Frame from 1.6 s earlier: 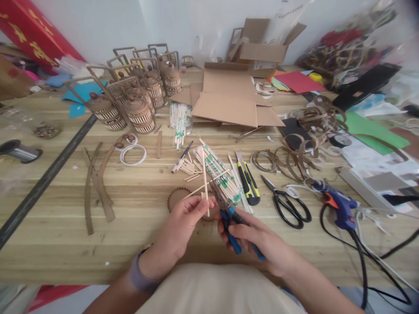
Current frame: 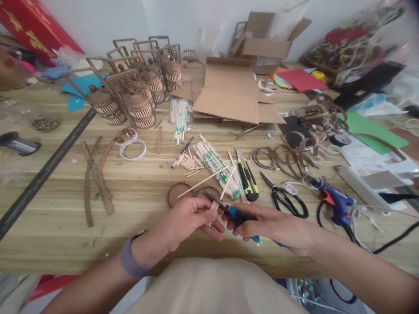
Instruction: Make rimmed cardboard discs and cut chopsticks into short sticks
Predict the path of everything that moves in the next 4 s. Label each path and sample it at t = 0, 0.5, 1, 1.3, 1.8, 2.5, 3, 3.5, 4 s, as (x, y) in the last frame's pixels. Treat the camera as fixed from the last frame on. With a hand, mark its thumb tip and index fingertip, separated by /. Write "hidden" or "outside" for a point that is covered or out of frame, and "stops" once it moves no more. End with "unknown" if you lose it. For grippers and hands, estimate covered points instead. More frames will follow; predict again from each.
blue-handled pliers: (233, 213) (233, 213) (234, 214) (231, 213) (232, 214) (244, 198) (224, 191) (226, 190) (221, 196)
wooden chopstick: (223, 194) (224, 194) (224, 195) (223, 195) (223, 197) (206, 183) (211, 195) (215, 196) (211, 205)
left hand: (228, 211)/(224, 219) (228, 211)/(225, 221) (226, 212)/(224, 221) (225, 209)/(220, 219) (224, 206)/(218, 221) (203, 193)/(201, 206) (197, 202)/(204, 203) (208, 199)/(204, 212) (222, 196)/(216, 208)
right hand: (236, 231)/(228, 229) (238, 232)/(232, 231) (234, 232)/(229, 227) (234, 233)/(227, 227) (235, 235)/(226, 227) (237, 206)/(234, 204) (222, 194)/(221, 192) (221, 193)/(225, 194) (220, 203)/(212, 193)

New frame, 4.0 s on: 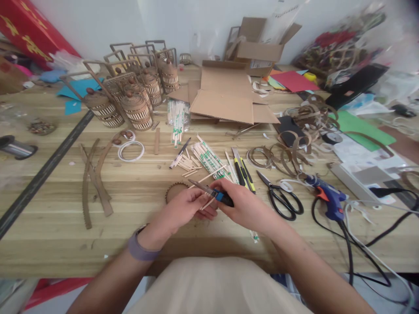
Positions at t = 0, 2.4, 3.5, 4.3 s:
blue-handled pliers: (218, 194) (230, 214) (229, 214) (243, 190)
wooden chopstick: (209, 203) (216, 208) (217, 206) (208, 196)
left hand: (218, 194)/(213, 206) (224, 209)/(223, 222) (222, 205)/(218, 222) (206, 201)/(203, 215)
right hand: (217, 201)/(209, 192) (222, 229)/(221, 230) (226, 231)/(220, 224) (233, 198)/(231, 194)

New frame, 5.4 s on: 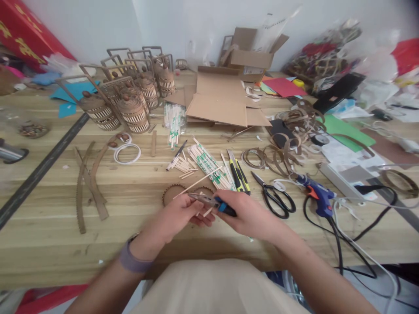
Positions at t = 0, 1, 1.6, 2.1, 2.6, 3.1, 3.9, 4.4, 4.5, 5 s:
blue-handled pliers: (219, 205) (215, 199) (201, 176) (229, 160) (233, 165) (229, 174) (221, 197) (232, 213) (234, 216) (228, 214)
wooden chopstick: (208, 211) (204, 203) (180, 187) hidden hidden hidden hidden hidden hidden hidden
wooden chopstick: (198, 182) (198, 182) (194, 183) (224, 166) (237, 156) (208, 162) (206, 171) (211, 180) (212, 182) (216, 187)
left hand: (212, 199)/(208, 211) (215, 193)/(216, 202) (189, 179)/(188, 187) (185, 167)/(184, 175) (210, 176)/(207, 180) (214, 185)/(213, 193) (216, 192)/(216, 199) (213, 204)/(214, 209) (213, 207)/(215, 213) (216, 215)/(219, 221)
right hand: (217, 208)/(219, 210) (204, 212)/(209, 193) (210, 177)/(203, 175) (225, 166)/(222, 161) (220, 167)/(222, 164) (214, 178)/(218, 173) (210, 207)/(215, 194) unknown

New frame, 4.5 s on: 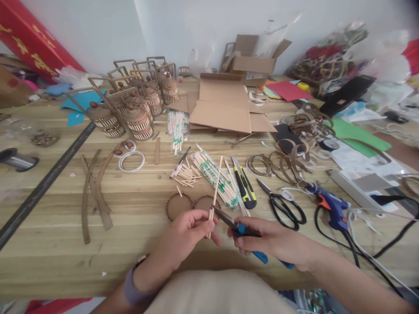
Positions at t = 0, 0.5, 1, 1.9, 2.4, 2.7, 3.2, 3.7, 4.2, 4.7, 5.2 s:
blue-handled pliers: (240, 229) (233, 228) (230, 228) (231, 230) (231, 229) (230, 230) (230, 229) (228, 228) (228, 230) (241, 214) (220, 202)
wooden chopstick: (216, 194) (219, 199) (221, 205) (222, 206) (223, 204) (222, 205) (221, 205) (221, 205) (220, 206) (207, 185) (232, 194)
left hand: (218, 220)/(220, 225) (220, 229)/(224, 235) (224, 231)/(225, 238) (224, 232)/(225, 242) (220, 233)/(224, 241) (219, 230)/(226, 243) (219, 228)/(220, 245) (217, 227)/(221, 241) (219, 228)/(218, 246) (198, 209)/(201, 223) (193, 217)/(203, 213)
right hand: (233, 242)/(231, 241) (227, 245)/(225, 240) (228, 245)/(225, 242) (232, 247)/(225, 242) (230, 244)/(223, 241) (231, 248)/(225, 243) (226, 247)/(226, 241) (223, 244)/(223, 241) (224, 245)/(225, 243) (231, 219)/(232, 221) (216, 203)/(217, 201)

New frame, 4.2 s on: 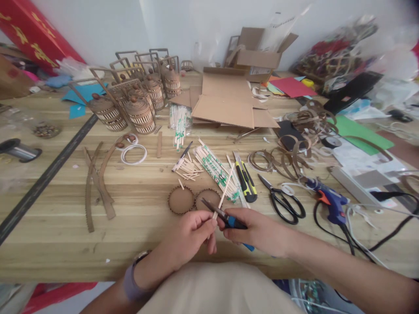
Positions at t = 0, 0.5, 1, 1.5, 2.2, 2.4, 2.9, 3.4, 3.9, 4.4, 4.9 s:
blue-handled pliers: (230, 221) (243, 206) (222, 194) (215, 191) (222, 200) (222, 201) (217, 197) (220, 208) (225, 212) (232, 216) (228, 214)
wooden chopstick: (223, 196) (210, 177) (234, 187) (237, 185) (219, 200) (217, 199) (207, 180) (201, 176) (202, 177) (216, 194) (218, 199)
left hand: (221, 218)/(220, 236) (201, 201)/(203, 214) (195, 209)/(205, 206) (197, 203)/(199, 209) (223, 203)/(219, 217) (223, 206)/(218, 220) (219, 195)/(217, 201) (209, 190)/(209, 200) (210, 193)/(210, 204) (219, 206)/(220, 230) (219, 211)/(224, 225)
right hand: (226, 235)/(226, 233) (233, 211)/(233, 213) (218, 196)/(219, 194) (216, 193)/(217, 194) (217, 206)/(206, 193) (217, 206)/(204, 192) (211, 208)/(208, 185) (207, 215)/(211, 213) (223, 229)/(218, 222) (238, 236)/(229, 229) (235, 236)/(222, 228)

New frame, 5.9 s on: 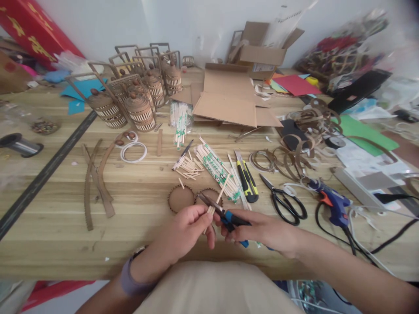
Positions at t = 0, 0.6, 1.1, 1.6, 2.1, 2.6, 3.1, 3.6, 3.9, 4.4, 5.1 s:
blue-handled pliers: (228, 217) (227, 217) (226, 219) (240, 200) (215, 197) (209, 195) (224, 202) (219, 204) (219, 201) (214, 199) (244, 226)
wooden chopstick: (219, 199) (220, 198) (220, 199) (203, 189) (208, 202) (204, 198) (213, 213) (212, 214) (210, 207) (210, 191) (216, 205)
left hand: (219, 211)/(219, 228) (218, 207)/(218, 224) (216, 207)/(214, 224) (196, 200)/(195, 214) (194, 209)/(201, 207) (197, 206)/(199, 211) (218, 202)/(212, 214) (224, 209)/(215, 220) (222, 206)/(216, 218) (218, 203)/(216, 205) (224, 212)/(221, 218)
right hand: (231, 237)/(222, 230) (233, 238)/(222, 229) (230, 237)/(225, 231) (234, 205)/(230, 201) (218, 203)/(216, 198) (217, 201)/(216, 198) (222, 208)/(215, 205) (217, 211)/(205, 196) (215, 208)/(206, 190) (208, 211)/(206, 187) (242, 240)/(238, 241)

